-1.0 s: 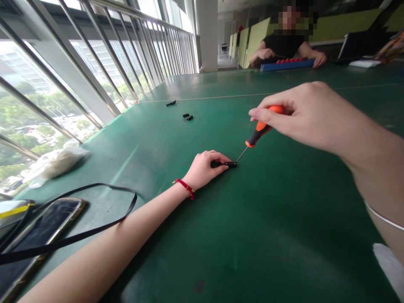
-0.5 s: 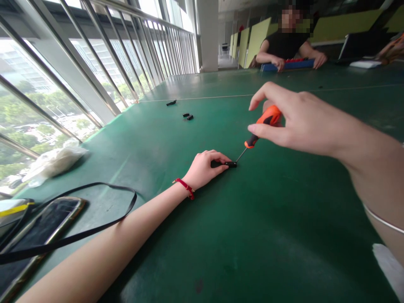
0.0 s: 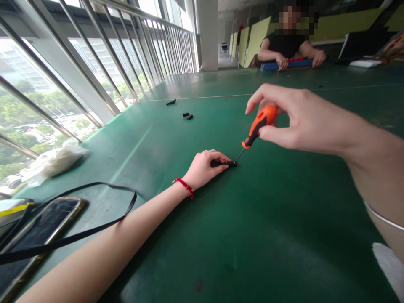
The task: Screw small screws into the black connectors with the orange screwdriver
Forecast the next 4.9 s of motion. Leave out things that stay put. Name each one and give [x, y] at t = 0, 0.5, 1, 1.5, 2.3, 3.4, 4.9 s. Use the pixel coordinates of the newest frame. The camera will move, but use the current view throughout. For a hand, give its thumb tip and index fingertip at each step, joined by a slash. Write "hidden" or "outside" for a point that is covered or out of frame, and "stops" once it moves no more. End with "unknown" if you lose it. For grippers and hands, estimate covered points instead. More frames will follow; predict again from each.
orange and black screwdriver: [256, 129] [258, 128] [262, 132] [259, 128] [261, 132] [264, 131] [255, 125]
right hand: [252, 131]/[249, 122] [248, 119]/[254, 120] [248, 129]/[252, 118] [249, 126]/[250, 117] [249, 122]/[252, 123] [259, 122]/[263, 132] [246, 118]/[252, 117]

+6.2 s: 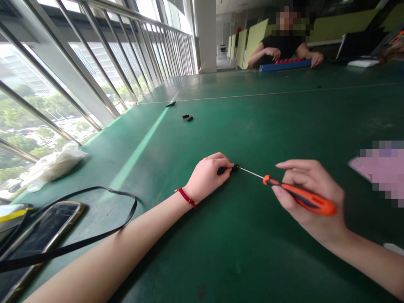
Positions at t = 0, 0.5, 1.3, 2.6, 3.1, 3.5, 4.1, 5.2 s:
orange and black screwdriver: [292, 193] [290, 194] [292, 194] [279, 190] [291, 195] [290, 195] [290, 193] [280, 180]
right hand: [272, 188]/[279, 169] [272, 191]/[279, 172] [273, 190]/[269, 187] [267, 191]/[263, 187] [275, 193]/[274, 191] [274, 193]/[273, 192] [274, 192]/[280, 175] [268, 184]/[262, 177]

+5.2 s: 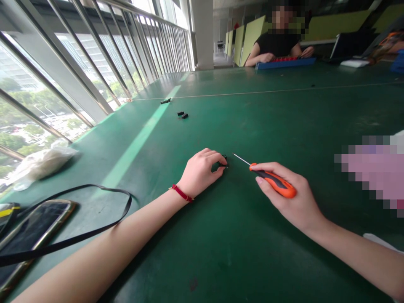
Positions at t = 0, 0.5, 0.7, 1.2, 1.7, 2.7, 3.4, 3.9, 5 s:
flat black connector plate: hidden [232, 166] [245, 176] [252, 175] [249, 176] [244, 179] [245, 179] [251, 169] [249, 177]
left hand: [221, 167]/[225, 167] [235, 170]/[233, 168] [245, 181]/[242, 174] [222, 165]/[223, 165] [218, 169]/[216, 173] [231, 180]/[238, 184] [234, 181]/[241, 184] [228, 174]/[232, 174] [238, 177]/[235, 178]
right hand: [257, 180]/[252, 173] [254, 180]/[247, 171] [252, 183]/[248, 177] [253, 182]/[249, 177] [251, 181]/[247, 179] [251, 182]/[247, 180] [251, 182]/[247, 181] [256, 174]/[256, 172] [252, 180]/[249, 179]

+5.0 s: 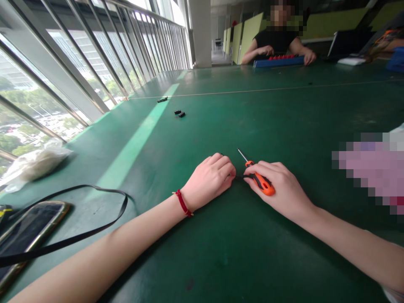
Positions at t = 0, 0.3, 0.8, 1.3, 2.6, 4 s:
left hand: [234, 176]/[231, 177] [237, 177]/[232, 177] [239, 180]/[237, 171] [238, 180]/[238, 178] [221, 166]/[224, 166] [235, 178]/[236, 176]

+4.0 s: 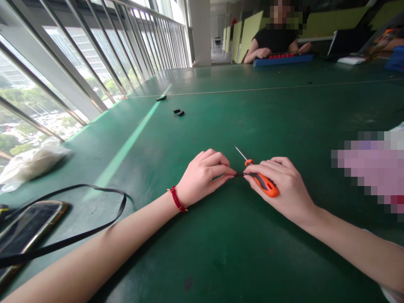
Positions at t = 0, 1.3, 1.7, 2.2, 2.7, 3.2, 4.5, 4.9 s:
orange and black screwdriver: [258, 174] [261, 169] [259, 172] [259, 174] [259, 173] [261, 170] [250, 156] [250, 156]
flat black connector plate: [241, 174] [243, 169] [241, 172] [240, 174] [241, 174] [242, 171] [223, 161] [223, 163]
left hand: [234, 177]/[235, 175] [233, 177]/[230, 177] [226, 170]/[225, 173] [233, 174]/[235, 175] [231, 174]/[236, 172] [214, 162]/[215, 160] [225, 162]/[223, 162] [225, 164]/[224, 163]
right hand: [248, 177]/[246, 174] [252, 171]/[250, 170] [250, 175]/[248, 174] [248, 178]/[246, 175] [249, 178]/[246, 175] [248, 176]/[247, 172] [243, 162]/[238, 157] [242, 163]/[238, 157]

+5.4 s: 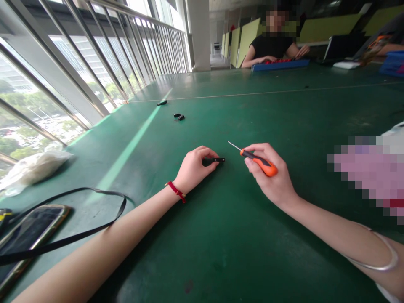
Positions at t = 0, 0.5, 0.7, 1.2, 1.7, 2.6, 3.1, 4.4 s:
orange and black screwdriver: [255, 159] [259, 167] [260, 166] [260, 158] [259, 168] [257, 161] [258, 171] [259, 163]
right hand: [245, 161]/[246, 155] [251, 166]/[252, 167] [253, 165]/[254, 167] [251, 162]/[257, 156] [248, 166]/[260, 156] [248, 165]/[255, 153] [247, 168]/[253, 157] [249, 165]/[254, 158]

